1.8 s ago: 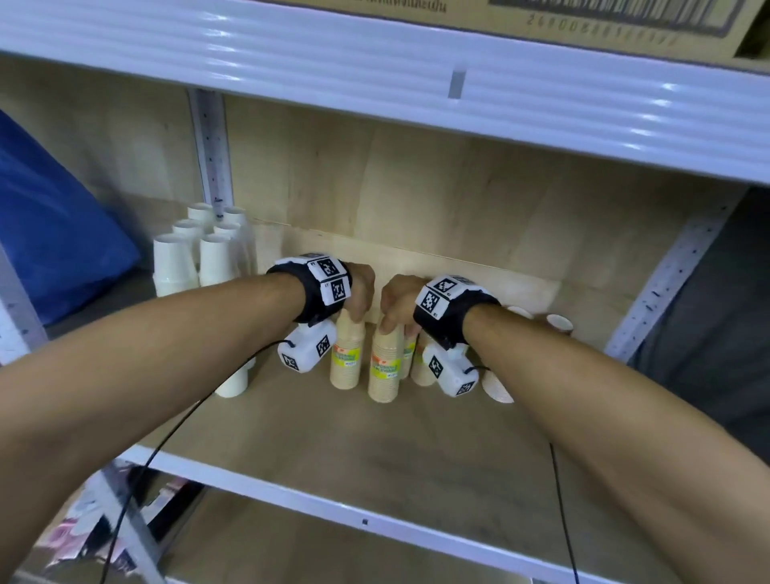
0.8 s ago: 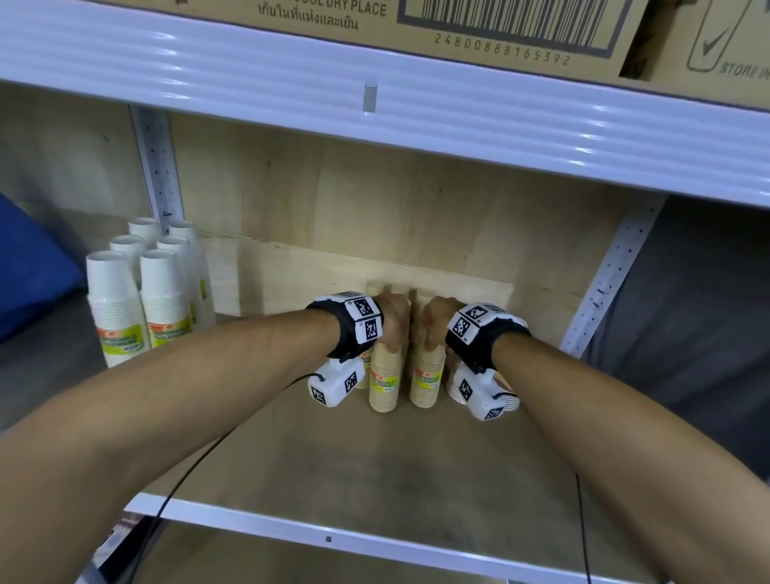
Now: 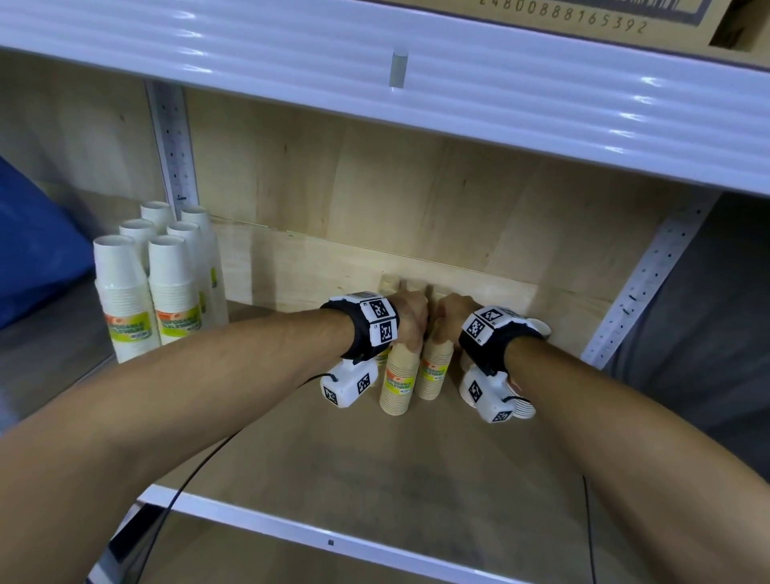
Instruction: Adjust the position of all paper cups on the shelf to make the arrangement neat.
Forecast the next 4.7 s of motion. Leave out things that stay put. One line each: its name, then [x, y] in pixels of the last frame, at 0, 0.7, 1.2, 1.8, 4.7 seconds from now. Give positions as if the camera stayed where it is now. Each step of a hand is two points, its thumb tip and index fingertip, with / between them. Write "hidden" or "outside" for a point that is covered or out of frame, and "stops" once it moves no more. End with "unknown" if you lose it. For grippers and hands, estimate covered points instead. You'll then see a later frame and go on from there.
white paper cup stack: [126, 307] [126, 307] [126, 307] [65, 349] [285, 265]
white paper cup stack: [176, 301] [176, 301] [176, 301] [88, 355] [302, 262]
left hand: [418, 348]/[417, 334] [387, 282]/[380, 267] [254, 204]/[244, 196] [125, 232]/[106, 224] [306, 214]/[308, 209]
right hand: [439, 333]/[441, 325] [416, 284]/[425, 278] [269, 241]/[278, 235] [134, 244]/[154, 231] [326, 209]/[336, 207]

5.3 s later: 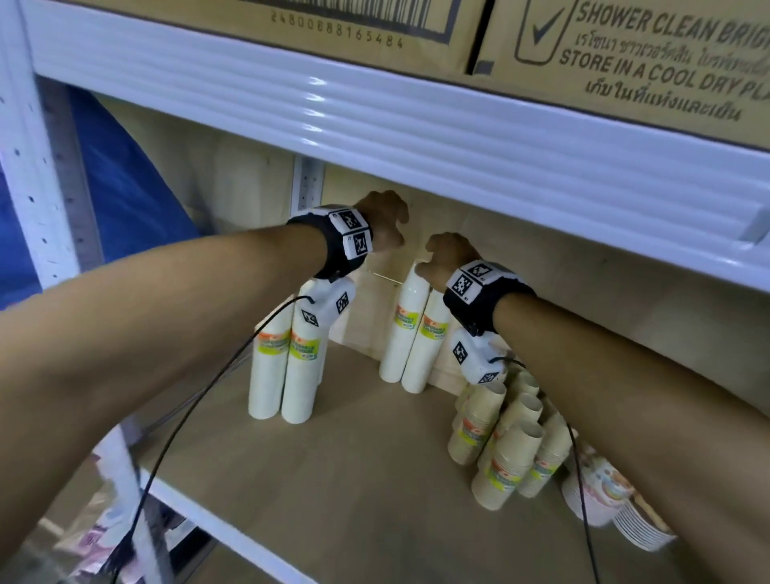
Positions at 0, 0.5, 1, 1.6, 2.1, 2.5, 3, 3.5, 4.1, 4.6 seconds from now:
white paper cup stack: [269, 359] [269, 359] [251, 367] [261, 373] [344, 360] [387, 347] [398, 340] [398, 336] [380, 354] [380, 354]
white paper cup stack: [302, 364] [302, 364] [295, 366] [308, 371] [383, 359] [416, 355] [424, 354] [425, 351] [420, 364] [420, 364]
white paper cup stack: [282, 342] [282, 342] [282, 342] [282, 342] [282, 342] [282, 342] [282, 342] [282, 342] [282, 342] [278, 317]
white paper cup stack: [310, 346] [310, 346] [310, 346] [310, 346] [310, 346] [310, 346] [310, 346] [310, 346] [310, 346] [303, 322]
left hand: [404, 235]/[403, 216] [310, 224]/[306, 213] [293, 285]/[295, 274] [302, 285]/[309, 276] [373, 282]/[382, 275] [409, 280]/[421, 271] [415, 282]/[427, 273] [422, 280]/[430, 272] [377, 231]/[381, 219] [307, 255]/[311, 244]
right hand: [420, 265]/[430, 249] [321, 254]/[342, 254] [290, 287]/[303, 275] [311, 293]/[319, 285] [385, 290]/[395, 277] [420, 293]/[428, 280] [429, 296]/[434, 284] [430, 288]/[433, 278] [383, 247]/[391, 230] [303, 262]/[317, 234]

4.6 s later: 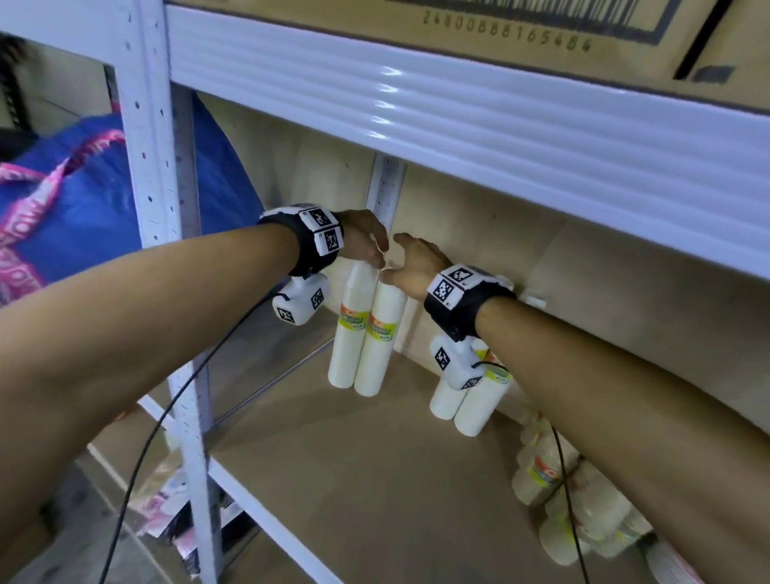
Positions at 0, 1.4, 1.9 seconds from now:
white paper cup stack: [351, 325] [418, 373] [454, 382]
white paper cup stack: [380, 336] [457, 389] [494, 404]
left hand: [384, 263]/[387, 251] [447, 314]/[456, 299] [484, 328]/[493, 313]
right hand: [380, 271]/[395, 242] [457, 314]/[468, 288] [497, 333]/[502, 305]

